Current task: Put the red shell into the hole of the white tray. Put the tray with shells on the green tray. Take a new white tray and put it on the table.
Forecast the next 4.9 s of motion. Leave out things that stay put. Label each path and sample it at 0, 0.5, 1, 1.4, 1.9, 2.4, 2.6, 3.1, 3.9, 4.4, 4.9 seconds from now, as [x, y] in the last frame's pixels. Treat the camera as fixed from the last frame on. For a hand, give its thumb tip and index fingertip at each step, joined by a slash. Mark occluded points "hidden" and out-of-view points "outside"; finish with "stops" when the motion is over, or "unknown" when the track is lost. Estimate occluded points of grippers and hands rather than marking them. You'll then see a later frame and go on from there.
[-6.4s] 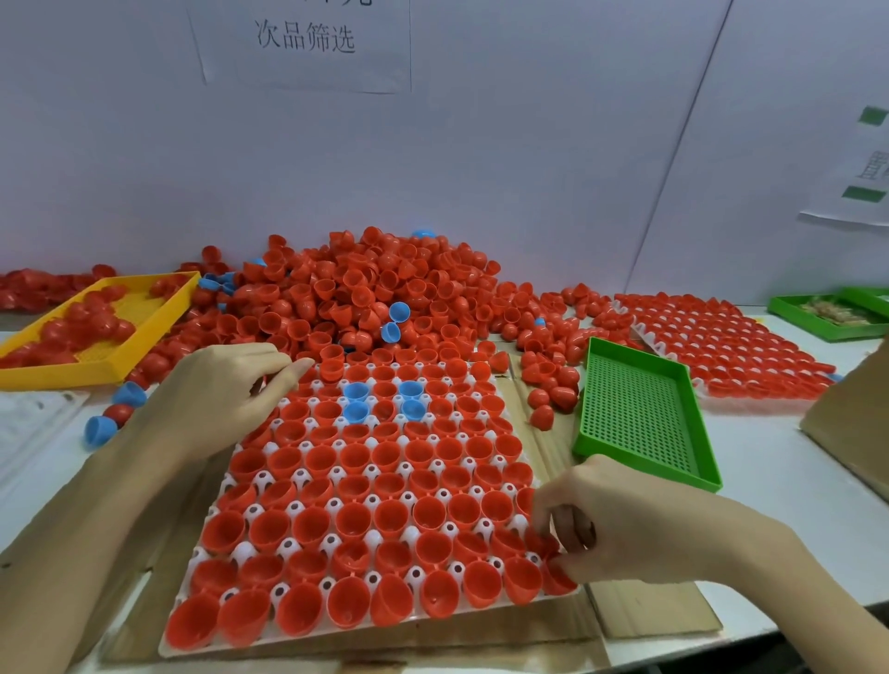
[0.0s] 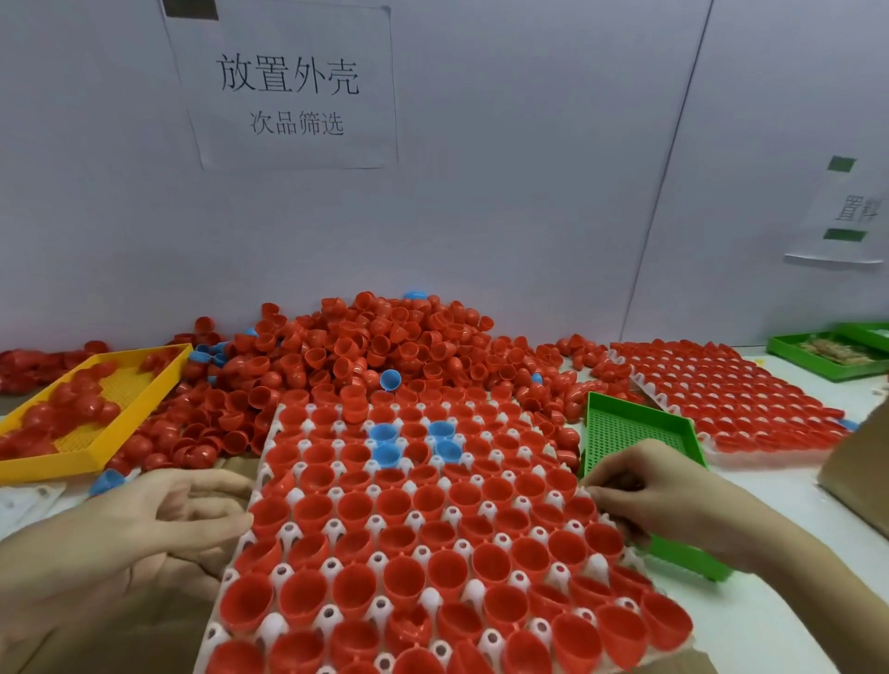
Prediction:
white tray filled with red and blue shells: hidden hidden [686, 348] [720, 377] [724, 376] [667, 363] stops
empty white tray: hidden hidden hidden hidden hidden hidden outside outside outside [63, 455] [356, 546]

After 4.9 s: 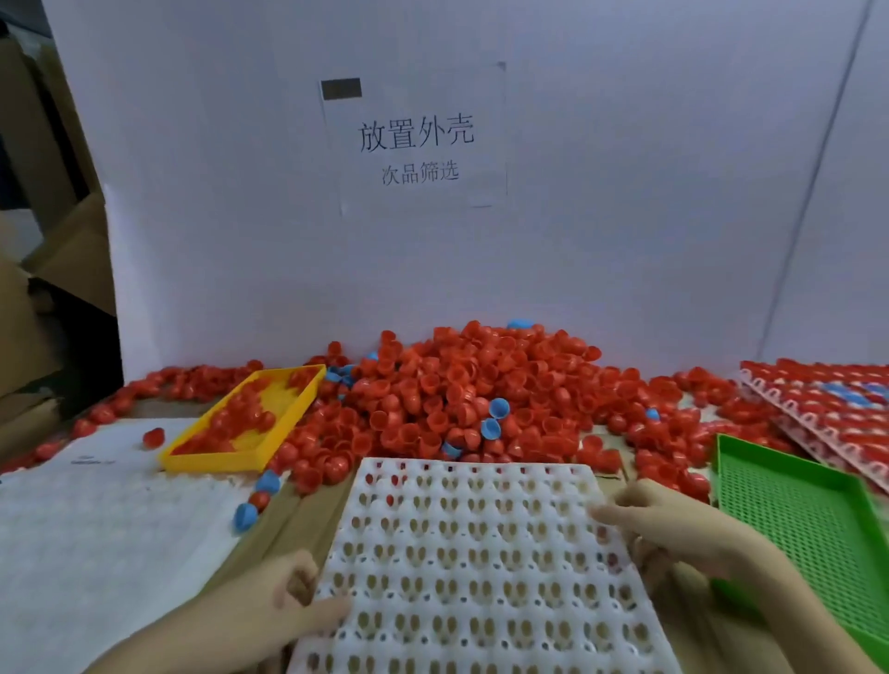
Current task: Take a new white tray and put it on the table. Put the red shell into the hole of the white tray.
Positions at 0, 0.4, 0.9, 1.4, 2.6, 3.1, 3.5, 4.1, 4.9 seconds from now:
empty white tray: [479, 570] [488, 560] [485, 541] [501, 540] [497, 552] stops
red shell: hidden hidden hidden hidden [434, 454] [434, 454] [438, 461] [412, 425] [401, 433]
left hand: [365, 585]/[310, 595] [425, 490]/[395, 453] [431, 462]/[399, 439] [422, 452]/[390, 460] [396, 441]/[395, 430] [403, 446]/[409, 427] [365, 427]/[378, 413] [403, 424]/[406, 413] [374, 421]/[387, 416]
right hand: [587, 510]/[601, 526] [575, 477]/[602, 491] [570, 447]/[596, 460] [590, 446]/[614, 443] [626, 437]/[607, 414] [590, 440]/[569, 429] [450, 447]/[409, 450] [427, 419]/[427, 402] [413, 429]/[416, 424]

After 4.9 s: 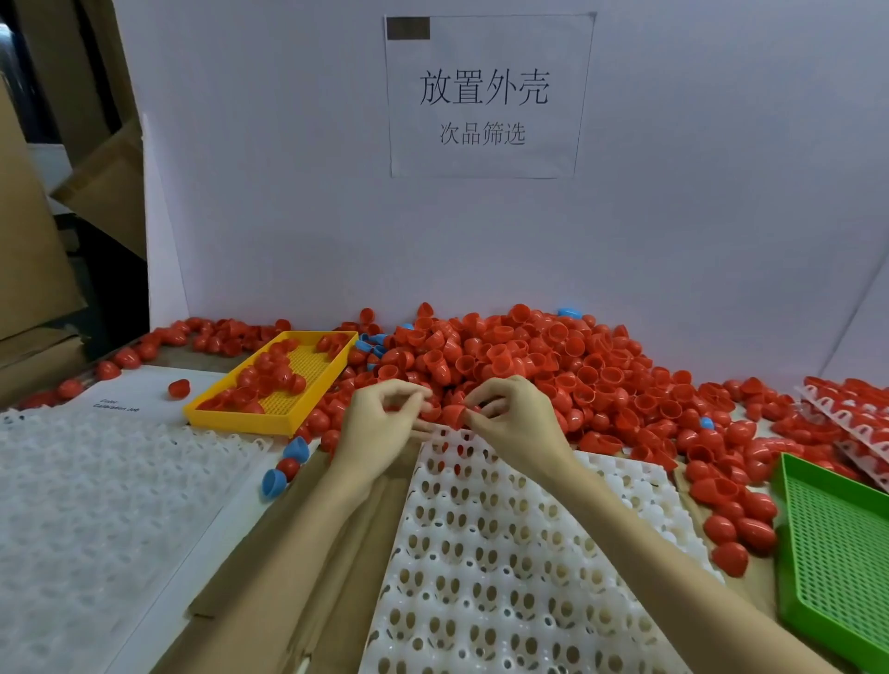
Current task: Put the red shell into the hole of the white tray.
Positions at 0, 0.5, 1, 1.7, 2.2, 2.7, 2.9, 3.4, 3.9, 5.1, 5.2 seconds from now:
red shell: [453, 416] [440, 436] [443, 423] [293, 354] hidden hidden hidden hidden hidden hidden hidden
red shell: hidden hidden hidden hidden hidden hidden [617, 393] [502, 399] [339, 319] hidden hidden
red shell: hidden hidden hidden hidden hidden hidden hidden [491, 424] [430, 404] [457, 430] [456, 427]
left hand: [416, 398]/[431, 394] [430, 421]/[430, 422] [433, 424]/[435, 413] [293, 353]/[299, 364] [415, 391]/[410, 421] [439, 408]/[427, 441] [447, 405]/[439, 437] [520, 427]/[521, 413] [444, 404]/[453, 417] [423, 396]/[432, 402] [444, 409]/[451, 405]
right hand: [459, 411]/[463, 406] [445, 424]/[441, 418] [463, 418]/[448, 401] [543, 392]/[508, 397] [613, 422]/[608, 410] [603, 414]/[607, 412] [610, 385]/[610, 381] [511, 405]/[491, 407] [354, 317]/[365, 292] [474, 422]/[449, 414] [472, 422]/[446, 410]

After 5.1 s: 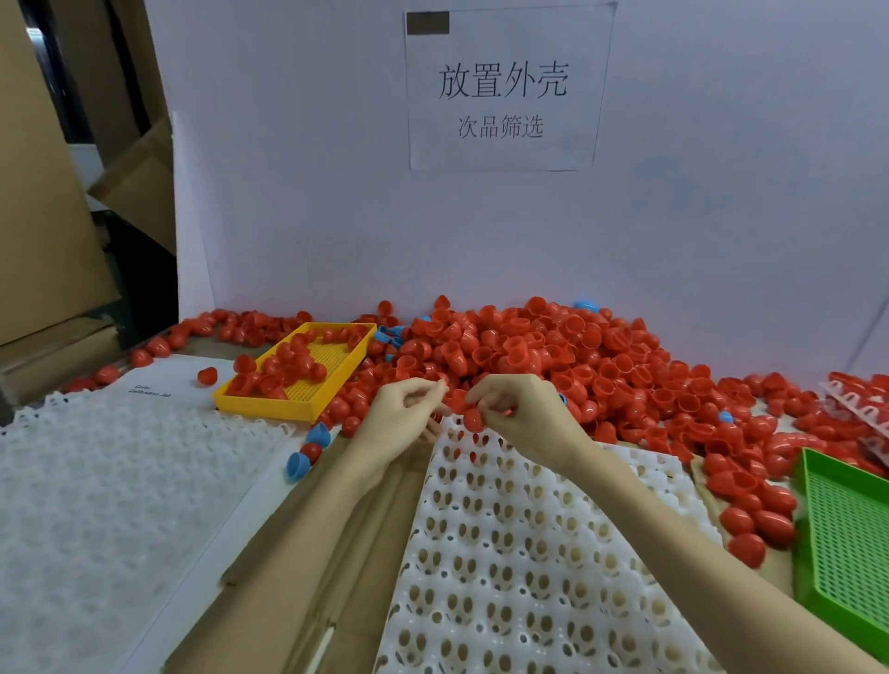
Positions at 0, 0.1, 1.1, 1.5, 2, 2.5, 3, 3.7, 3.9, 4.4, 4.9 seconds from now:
red shell: [474, 418] [473, 415] [453, 427] stops
red shell: hidden hidden hidden hidden hidden hidden hidden [640, 414] [573, 416] [335, 349] hidden
left hand: [442, 384]/[450, 390] [462, 397]/[468, 393] [438, 398]/[438, 407] [450, 412]/[441, 407] [448, 408]/[451, 398] [459, 414]/[468, 407] [464, 408]/[480, 398] [454, 376]/[456, 388] [572, 440]/[566, 398] [357, 357]/[329, 328] [457, 391]/[452, 401]
right hand: [491, 410]/[467, 402] [489, 410]/[464, 398] [470, 413]/[449, 406] [484, 401]/[453, 401] [590, 388]/[553, 389] [679, 436]/[647, 407] [661, 438]/[636, 430] [660, 416]/[636, 407] [603, 428]/[577, 414] [607, 432]/[579, 412] [692, 455]/[655, 416]

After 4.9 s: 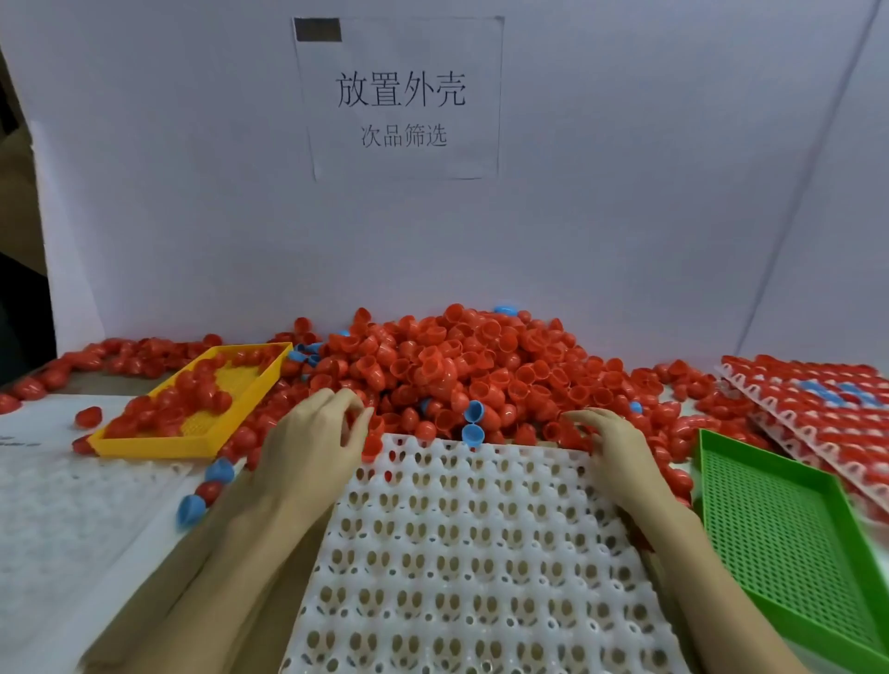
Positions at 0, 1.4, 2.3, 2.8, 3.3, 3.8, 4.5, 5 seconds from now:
red shell: hidden [483, 476] [464, 481] [442, 457] [393, 448] [392, 449] hidden hidden
pair of red shells: hidden [452, 452] [425, 445] [316, 407] [322, 412] [372, 429] [450, 444] [450, 472]
left hand: [364, 409]/[359, 421] [489, 450]/[483, 422] [469, 445]/[453, 434] [333, 391]/[321, 396] [339, 403]/[326, 404] [370, 417]/[401, 408] [451, 423]/[452, 422] [409, 387]/[439, 428]
right hand: [603, 449]/[568, 413] [491, 454]/[456, 419] [468, 474]/[460, 459] [449, 448]/[442, 441] [411, 433]/[406, 430] [445, 417]/[441, 426] [477, 450]/[474, 441] [459, 481]/[442, 468]

